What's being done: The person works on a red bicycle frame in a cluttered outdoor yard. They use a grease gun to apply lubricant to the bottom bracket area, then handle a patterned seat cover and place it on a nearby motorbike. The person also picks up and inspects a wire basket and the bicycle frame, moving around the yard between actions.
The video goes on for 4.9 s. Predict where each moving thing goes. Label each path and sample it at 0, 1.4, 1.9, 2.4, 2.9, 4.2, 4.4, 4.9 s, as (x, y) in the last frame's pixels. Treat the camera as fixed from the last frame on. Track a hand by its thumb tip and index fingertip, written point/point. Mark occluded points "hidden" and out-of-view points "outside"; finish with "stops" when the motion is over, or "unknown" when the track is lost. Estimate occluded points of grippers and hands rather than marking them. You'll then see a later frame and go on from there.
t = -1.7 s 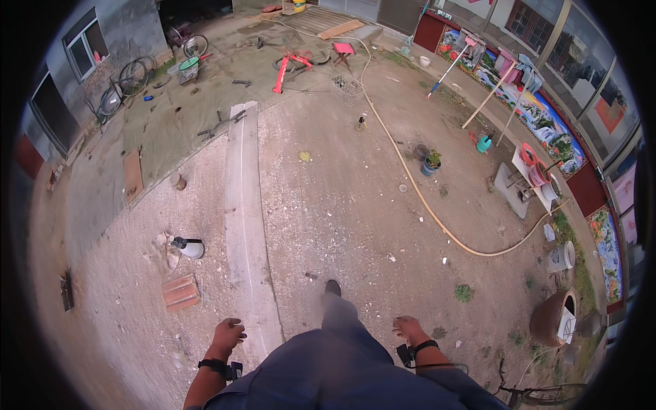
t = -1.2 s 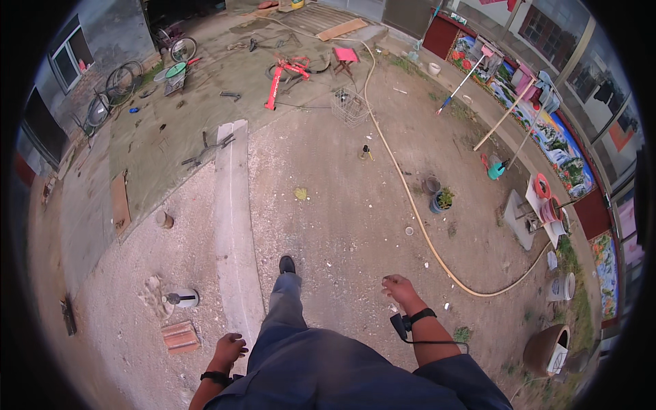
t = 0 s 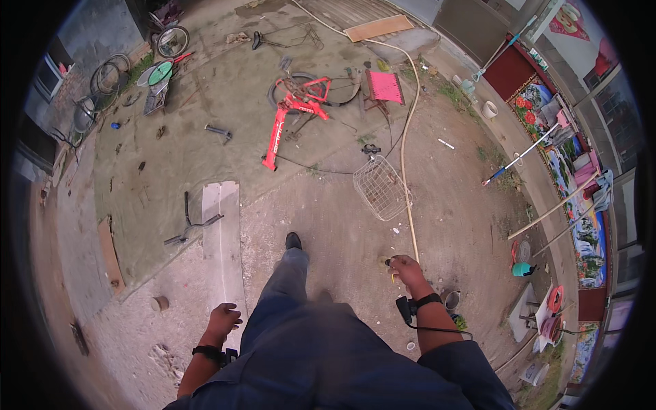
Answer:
red folding bicycle frame: (292, 102) (292, 102) (293, 107) (296, 109) (295, 104) (279, 100) (279, 98) (280, 90)
left hand: (238, 314)/(235, 306) (274, 150)/(266, 145) (282, 154)/(277, 153) (279, 153)/(274, 152) (278, 146)/(271, 146) (273, 148)/(262, 149) (275, 142)/(266, 148) (282, 130)/(276, 141)
right hand: (392, 261)/(390, 260) (306, 122)/(308, 108) (300, 117)/(301, 109) (301, 121)/(306, 112) (301, 118)/(303, 109) (296, 116)/(294, 112) (297, 114)/(294, 112) (303, 104)/(299, 95)

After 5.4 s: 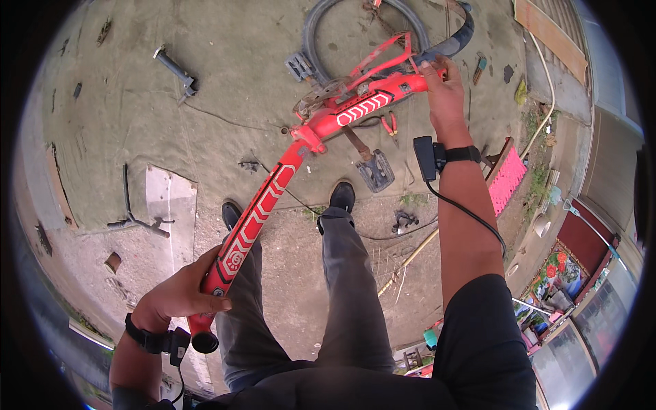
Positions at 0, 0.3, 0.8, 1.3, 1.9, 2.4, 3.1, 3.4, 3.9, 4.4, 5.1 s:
red folding bicycle frame: (328, 123) (323, 110) (292, 114) (256, 119) (251, 120) (243, 119) (226, 119) (235, 117) (244, 110) (254, 110) (288, 128)
left hand: (233, 307)/(229, 253) (168, 349)/(181, 263) (193, 352)/(195, 285) (167, 241)/(171, 238) (148, 206)/(152, 208) (148, 223)/(154, 227) (160, 250)/(171, 258) (156, 251)/(166, 254) (134, 223)/(138, 225) (124, 198)/(130, 199) (153, 232)/(143, 219)
right hand: (422, 60)/(431, 55) (402, 35)/(408, 33) (351, 11)/(359, 6) (273, 31)/outside (254, 83)/(266, 49) (256, 81)/(264, 51) (256, 27)/(270, 16) (263, 25)/(265, 22) (273, 21)/(273, 23) (315, 27)/(320, 33) (386, 89)/(391, 88)

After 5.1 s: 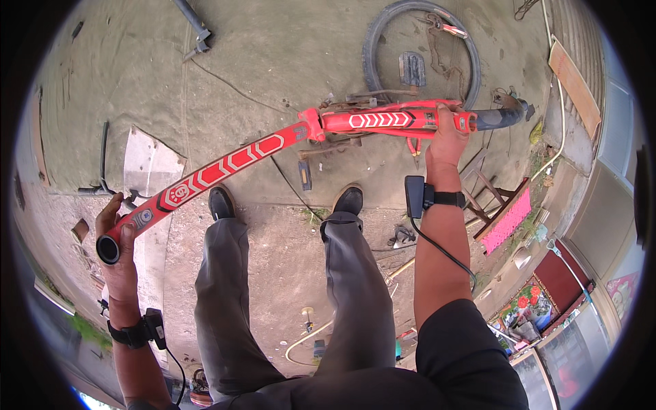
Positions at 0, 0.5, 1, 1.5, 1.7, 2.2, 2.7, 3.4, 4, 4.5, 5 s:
red folding bicycle frame: (340, 122) (342, 149) (342, 163) (345, 167) (340, 169) (332, 170) (330, 170) (324, 173) (326, 171) (329, 169) (332, 169)
left hand: (128, 225)/(116, 204) (169, 285)/(168, 266) (193, 271)/(201, 276) (201, 272)/(208, 276) stops
right hand: (443, 104)/(447, 104) (439, 156)/(437, 152) (437, 186)/(431, 183) (387, 183)/(383, 187) (353, 161)/(356, 158) (334, 154)/(336, 150) (329, 152)/(330, 147) (315, 160)/(315, 152) (310, 168)/(309, 155) (331, 149)/(334, 146) (335, 151)/(342, 150)

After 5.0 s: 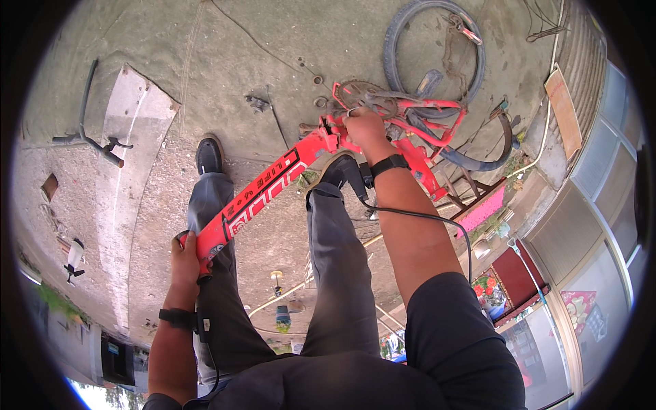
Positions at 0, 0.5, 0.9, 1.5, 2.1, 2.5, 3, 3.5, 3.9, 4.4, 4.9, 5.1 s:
red folding bicycle frame: (341, 134) (343, 135) (342, 135) (342, 135) (344, 135) (344, 135) (348, 134) (350, 134) (348, 134) (352, 132) (363, 180) (372, 212)
left hand: (190, 231)/(193, 236) (190, 231)/(193, 236) (190, 231)/(192, 237) (191, 230)/(192, 237) (191, 230)/(192, 237) (191, 231)/(192, 237) (191, 230)/(192, 235) (189, 229)/(192, 232) (185, 228)/(196, 239) (180, 228)/(192, 241) (158, 270)/(173, 283) (139, 284)/(155, 293)
right hand: (343, 118)/(348, 118) (345, 121)/(349, 119) (337, 112)/(340, 114) (344, 114)/(344, 113) (344, 115)/(344, 112) (344, 115)/(345, 111) (371, 127)/(370, 126) (432, 164)/(439, 161) (420, 167)/(418, 173) (414, 176)/(422, 183) (432, 245)/(439, 245) (437, 291)/(442, 287)

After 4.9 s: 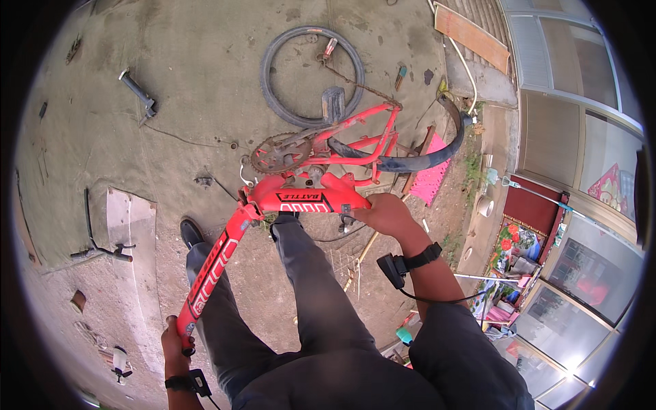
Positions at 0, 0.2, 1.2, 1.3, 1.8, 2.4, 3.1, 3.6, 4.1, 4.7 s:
red folding bicycle frame: (270, 194) (272, 208) (301, 230) (303, 213) (328, 173) (334, 187) (432, 200) (483, 272) (463, 278) (426, 243)
left hand: (168, 314)/(183, 325) (155, 325)/(171, 334) (135, 312)/(149, 321) (138, 308)/(153, 317) (161, 292)/(176, 299) (194, 298)/(205, 305) (211, 283)/(223, 293) (280, 273)/(284, 284) (319, 265)/(315, 278) (323, 217)/(318, 231)
right hand: (352, 214)/(370, 214) (366, 246)/(383, 245) (404, 313)/(415, 308) (413, 297)/(425, 292) (447, 242)/(457, 239) (427, 224)/(438, 221) (517, 295)/(520, 289) (513, 348)/(512, 348) (493, 324)/(491, 329) (452, 280)/(448, 292)

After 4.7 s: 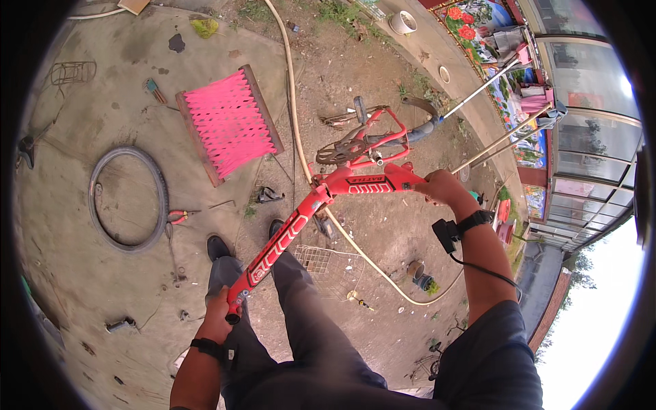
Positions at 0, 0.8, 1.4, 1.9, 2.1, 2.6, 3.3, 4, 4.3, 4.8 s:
red folding bicycle frame: (337, 181) (309, 189) (292, 186) (292, 185) (295, 185) (304, 184) stops
left hand: (223, 286)/(234, 295) (198, 262)/(203, 266) (195, 262)/(192, 260) (195, 282)/(189, 277) (204, 292)/(197, 287) (224, 278)/(211, 268) (214, 272)/(205, 251) (341, 358)/(333, 337) (358, 356)/(353, 336) (394, 337)/(392, 322)
right hand: (413, 185)/(428, 195) (364, 190)/(376, 201) (335, 195)/(344, 201) (326, 199)/(336, 198) (325, 197)/(335, 194) (348, 261)/(347, 260) (316, 376)/(309, 372) outside/(321, 406) outside/(317, 406) outside/(340, 408)

